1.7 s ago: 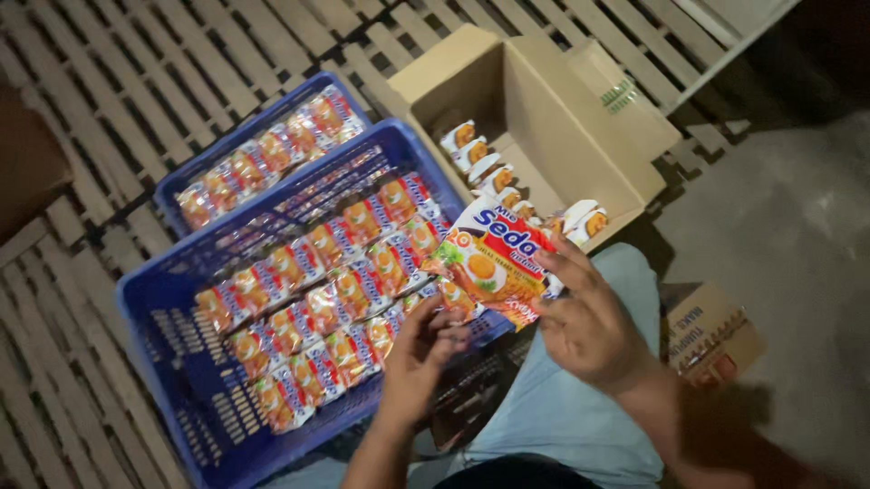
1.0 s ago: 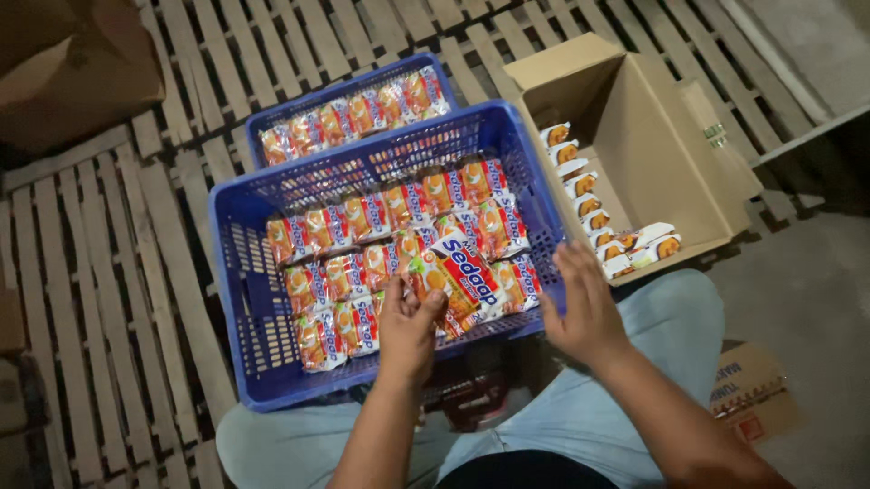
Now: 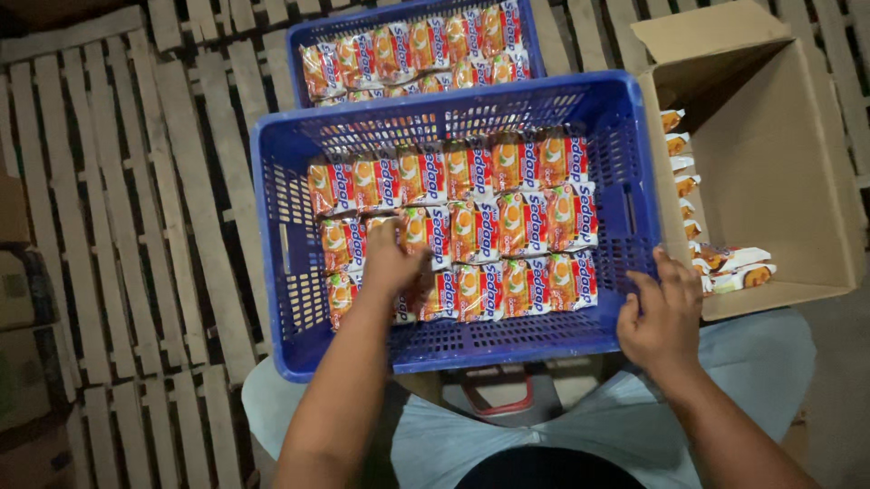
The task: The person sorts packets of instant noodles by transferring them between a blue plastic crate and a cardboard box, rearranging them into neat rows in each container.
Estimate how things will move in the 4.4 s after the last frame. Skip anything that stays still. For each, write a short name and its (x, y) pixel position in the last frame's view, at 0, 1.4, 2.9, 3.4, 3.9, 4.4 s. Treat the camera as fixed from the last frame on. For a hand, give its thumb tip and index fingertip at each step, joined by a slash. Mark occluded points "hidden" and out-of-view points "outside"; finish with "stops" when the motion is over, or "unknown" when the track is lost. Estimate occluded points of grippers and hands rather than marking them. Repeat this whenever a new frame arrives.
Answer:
Mie Sedaap noodle packet: (735, 258) (735, 258) (752, 251) (719, 315) (595, 350) (509, 329)
left hand: (425, 252)/(405, 229) (551, 338)/(539, 304) (520, 327)/(509, 316) (574, 358)/(571, 336) (584, 365)/(564, 321) (498, 349)/(476, 311)
right hand: (632, 296)/(631, 276) (635, 302)/(642, 284) (808, 283)/(783, 274) (767, 392)/(775, 392) (633, 435)/(646, 432) (602, 320)/(624, 292)

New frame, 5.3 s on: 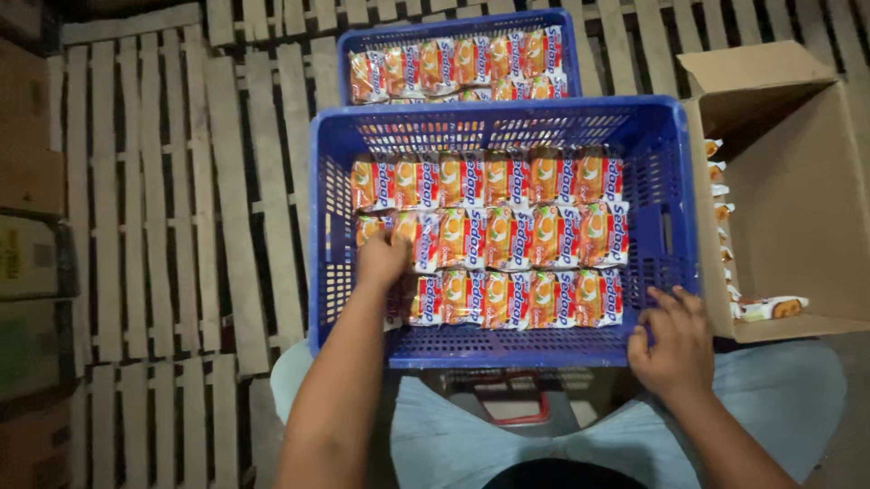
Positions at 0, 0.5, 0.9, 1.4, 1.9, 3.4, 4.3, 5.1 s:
Mie Sedaap noodle packet: (772, 308) (772, 308) (772, 308) (772, 308) (750, 310) (635, 337) (371, 238) (375, 232)
left hand: (400, 237)/(397, 237) (425, 271)/(393, 213) (432, 271)/(404, 222) (582, 348)/(570, 294) (591, 339)/(580, 297) (649, 357)/(621, 323) (386, 235)/(359, 237) (382, 253)/(374, 222)
right hand: (642, 332)/(644, 322) (640, 333)/(643, 324) (635, 326)/(643, 321) (695, 338)/(692, 322) (800, 307)/(779, 309) (711, 418)/(719, 407) (639, 318)/(650, 296) (648, 318)/(648, 304)

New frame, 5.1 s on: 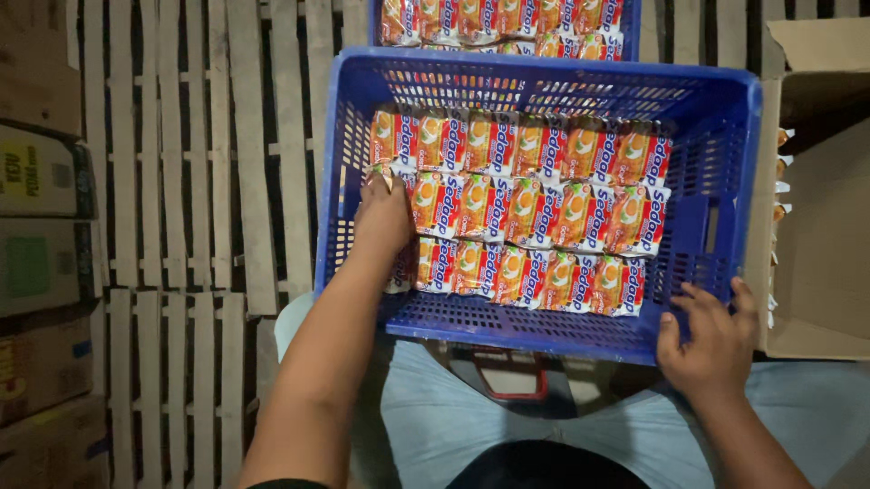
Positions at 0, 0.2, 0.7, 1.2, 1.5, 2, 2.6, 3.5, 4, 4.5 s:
Mie Sedaap noodle packet: (770, 114) (770, 114) (770, 114) (770, 114) (770, 114) (770, 114) (819, 110) (641, 311) (603, 269) (624, 283)
left hand: (399, 212)/(394, 177) (391, 210)/(396, 181) (433, 254)/(428, 194) (633, 356)/(625, 298) (578, 330)/(568, 276) unknown
right hand: (672, 316)/(675, 301) (676, 316)/(675, 303) (673, 317)/(673, 301) (682, 329)/(694, 314) (802, 337)/(795, 327) (843, 126)/(827, 143) (869, 110)/(839, 121) (686, 357)/(682, 315) (695, 364)/(735, 329) (695, 359)/(729, 326)

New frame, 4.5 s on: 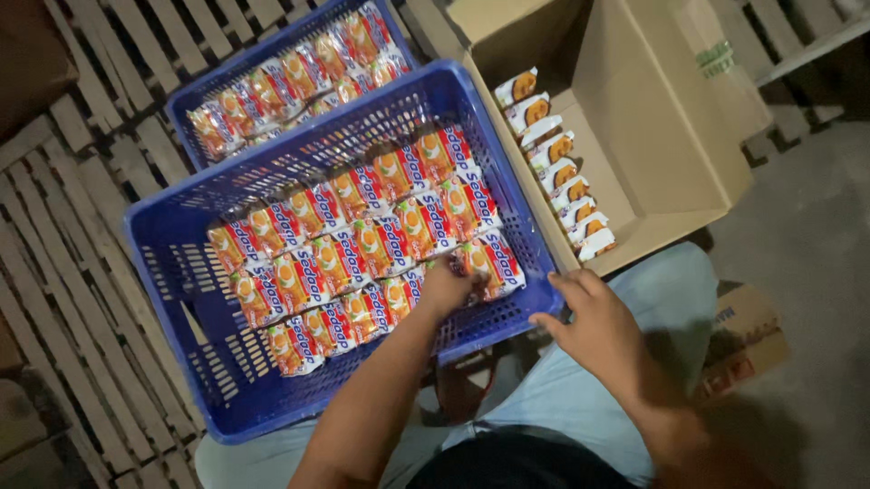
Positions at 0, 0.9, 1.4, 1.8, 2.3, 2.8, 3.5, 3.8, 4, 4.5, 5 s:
Mie Sedaap noodle packet: (517, 88) (517, 88) (517, 88) (517, 88) (512, 92) (558, 75) (549, 294) (483, 316) (442, 306) (446, 285) (449, 286)
left hand: (490, 281)/(471, 265) (493, 296)/(469, 267) (399, 350)/(374, 325) (390, 338)/(377, 322) (395, 336)/(379, 324) (408, 326)/(389, 313) (451, 339)/(449, 306) (450, 337)/(437, 302) (415, 327)/(405, 301) (434, 300)/(430, 293) (433, 310)/(420, 283)
right hand: (538, 319)/(549, 276) (538, 320)/(549, 277) (573, 288)/(562, 268) (574, 118)/(570, 116) (506, 84)/(523, 108) (589, 74)/(586, 46) (573, 341)/(592, 284) (496, 382)/(518, 297) (534, 336)/(547, 275) (534, 326)/(544, 267) (533, 325)/(545, 264)

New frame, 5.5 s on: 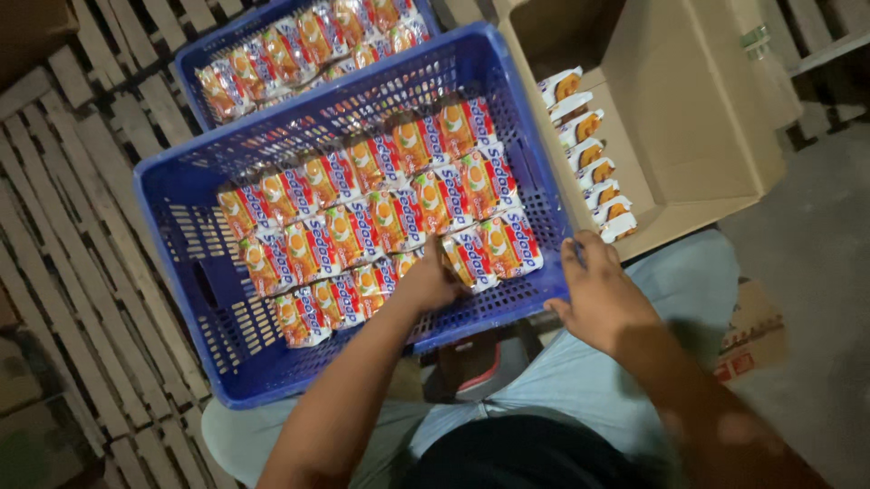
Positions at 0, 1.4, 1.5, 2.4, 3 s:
Mie Sedaap noodle packet: (560, 87) (557, 81) (563, 63) (526, 287) (409, 302)
right hand: (552, 305)/(565, 244) (549, 83)/(563, 81) (553, 74)/(565, 52) (551, 308)/(549, 255) (528, 297)/(545, 244)

